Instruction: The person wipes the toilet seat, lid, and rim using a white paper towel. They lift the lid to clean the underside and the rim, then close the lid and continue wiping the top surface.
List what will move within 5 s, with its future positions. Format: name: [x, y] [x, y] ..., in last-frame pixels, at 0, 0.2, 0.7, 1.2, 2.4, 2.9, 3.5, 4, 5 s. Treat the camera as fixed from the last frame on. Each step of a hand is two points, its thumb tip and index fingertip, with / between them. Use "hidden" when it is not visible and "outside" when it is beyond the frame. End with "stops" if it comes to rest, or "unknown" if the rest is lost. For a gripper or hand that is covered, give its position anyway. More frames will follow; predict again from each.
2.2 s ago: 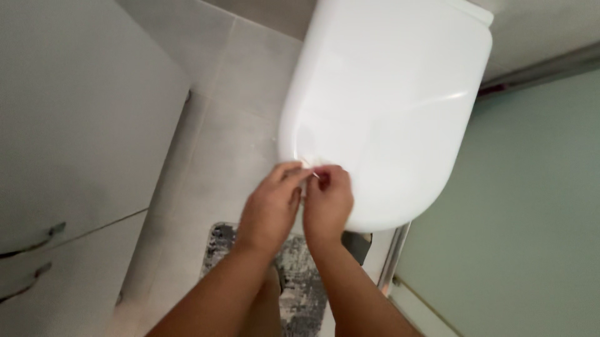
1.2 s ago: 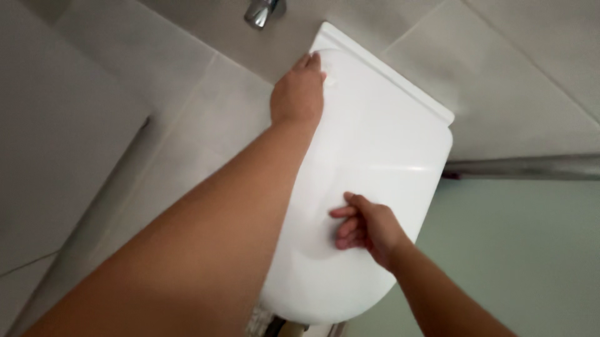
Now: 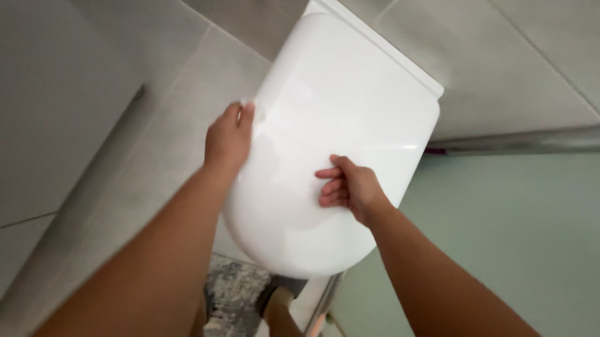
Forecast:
white paper towel: [253, 112] [239, 135] [252, 129] [288, 157] outside hidden outside outside hidden
white toilet lid: [330, 150] [330, 150] [330, 150] [325, 129] [467, 95] outside outside outside outside
left hand: [253, 104]/[245, 105] [231, 152]/[228, 145] [251, 159]/[247, 157] [242, 221]/[229, 224] [574, 96]/[524, 108] unknown
right hand: [337, 158]/[321, 178] [338, 155]/[322, 172] [261, 149]/[252, 131] [296, 159]/[289, 147] outside unknown

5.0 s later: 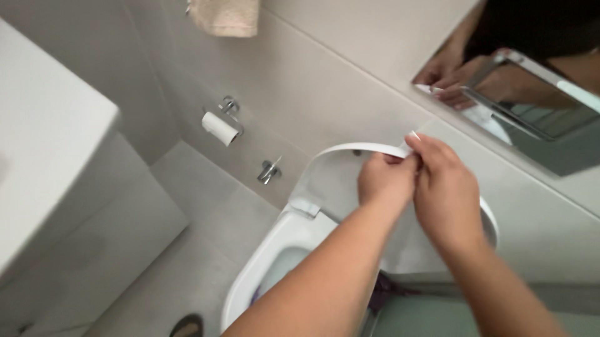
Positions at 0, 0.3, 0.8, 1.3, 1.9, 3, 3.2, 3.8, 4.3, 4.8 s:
white paper towel: [409, 144] [394, 137] [415, 159] [411, 162] [406, 166] [328, 150] [321, 157] [317, 190] [435, 198] [469, 172]
white toilet lid: [394, 211] [405, 215] [399, 233] [392, 224] [378, 227] [402, 229] [406, 231] [387, 203] [353, 173] [348, 174]
left hand: [416, 152]/[407, 161] [396, 152]/[386, 146] [403, 158]/[414, 151] [350, 151]/[366, 145] [382, 161]/[406, 148] [317, 161]/[326, 145] [313, 162]/[315, 157] [318, 192]/[312, 198] [430, 197]/[439, 162] [461, 186]/[448, 155]
right hand: [429, 164]/[412, 140] [404, 149]/[396, 114] [438, 156]/[429, 160] [442, 161]/[424, 170] [437, 155]/[424, 166] [448, 161]/[439, 178] [453, 161]/[441, 179] [442, 146]/[433, 154] [466, 163]/[451, 155] [485, 176]/[485, 168]

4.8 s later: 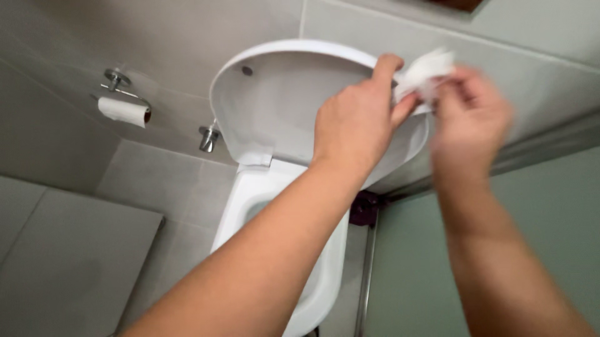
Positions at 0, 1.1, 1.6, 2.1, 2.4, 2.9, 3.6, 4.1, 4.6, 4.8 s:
white paper towel: [424, 75] [387, 156] [362, 175] [299, 171] [235, 158] [239, 153] [232, 162] [260, 161] [321, 166] [336, 169]
white toilet lid: [309, 108] [327, 139] stops
left hand: [418, 98]/[394, 61] [364, 167]/[374, 133] [297, 216]/[303, 201] [245, 215]/[238, 189] [237, 217]/[232, 186] [214, 231]/[233, 192] [215, 226]/[235, 193] [217, 226]/[236, 192] [276, 204]/[267, 181] [307, 211]/[305, 182]
right hand: [443, 73]/[442, 62] [379, 154]/[387, 157] [357, 173]/[362, 173] [298, 170]/[298, 169] [244, 162]/[237, 157] [247, 153]/[246, 151] [240, 162]/[236, 162] [263, 161]/[261, 159] [329, 168]/[325, 163] [348, 178]/[344, 171]

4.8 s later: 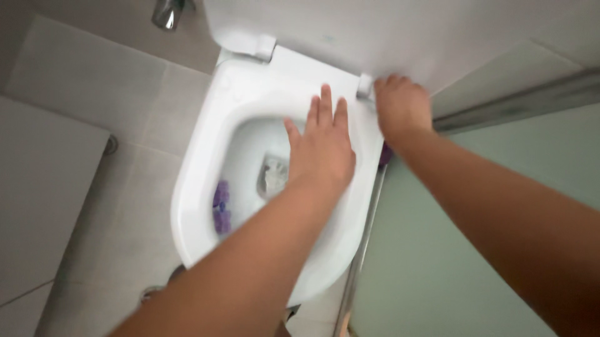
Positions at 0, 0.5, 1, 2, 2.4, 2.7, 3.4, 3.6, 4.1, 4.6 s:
white paper towel: [373, 92] [384, 149] [366, 248] [496, 253] [570, 101] outside outside outside outside outside
white toilet seat: [279, 178] [279, 178] [288, 172] [310, 183] [379, 33] outside outside outside outside outside
left hand: [333, 146]/[334, 100] [254, 194]/[228, 147] [211, 227]/[164, 196] [70, 158]/[97, 140] outside outside outside outside unknown
right hand: [391, 105]/[386, 95] [390, 153]/[391, 149] [363, 256]/[364, 249] [524, 267]/[482, 255] [576, 117]/[551, 108] outside outside outside outside outside

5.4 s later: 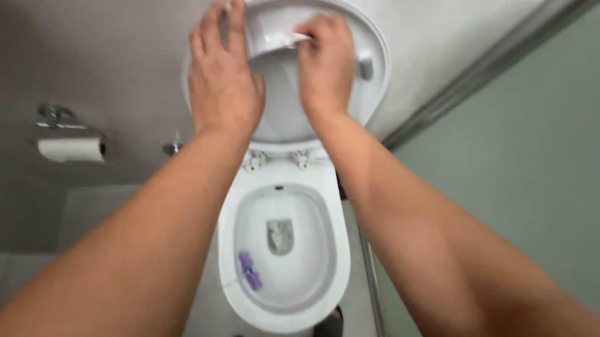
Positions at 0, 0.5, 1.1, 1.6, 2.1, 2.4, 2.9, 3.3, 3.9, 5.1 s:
white paper towel: [296, 39] [361, 70] [378, 93] [294, 156] [233, 168] [196, 174] [207, 201] [224, 260] [227, 194] [284, 179]
white toilet seat: [286, 75] [315, 109] stops
left hand: [248, 78]/outside [304, 114]/[290, 52] [329, 173]/[332, 144] [231, 273]/[205, 248] [232, 255]/[210, 236] [228, 271]/[209, 253] [215, 260]/[202, 244] [225, 282]/[217, 265] [243, 237]/[240, 221] [281, 229]/[283, 216]
right hand: [313, 43]/[314, 34] [363, 78]/[368, 76] [376, 100]/[383, 98] [293, 155]/[301, 148] unknown

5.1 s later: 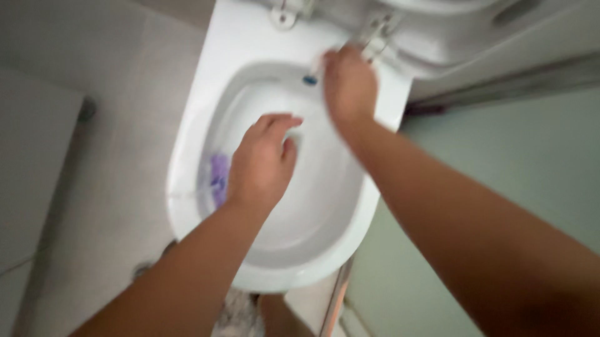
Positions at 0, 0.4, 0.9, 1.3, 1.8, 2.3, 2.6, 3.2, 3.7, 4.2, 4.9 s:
white paper towel: [318, 66] [330, 34] [338, 68] [381, 140] [355, 191] [328, 243] [311, 275] [275, 164] hidden hidden hidden
left hand: [290, 139]/[300, 119] [290, 141]/[300, 123] [306, 141]/[315, 120] [327, 187]/[338, 166] [278, 258]/[291, 249] [228, 286]/[236, 280] [296, 269]/[307, 260] [283, 194]/[285, 192] unknown
right hand: [335, 62]/[330, 60] [352, 30]/[347, 28] [353, 88]/[345, 79] [392, 146]/[385, 143] [280, 253]/[283, 248] [245, 286]/[246, 281] [317, 261]/[318, 260] [307, 182]/[304, 174] unknown

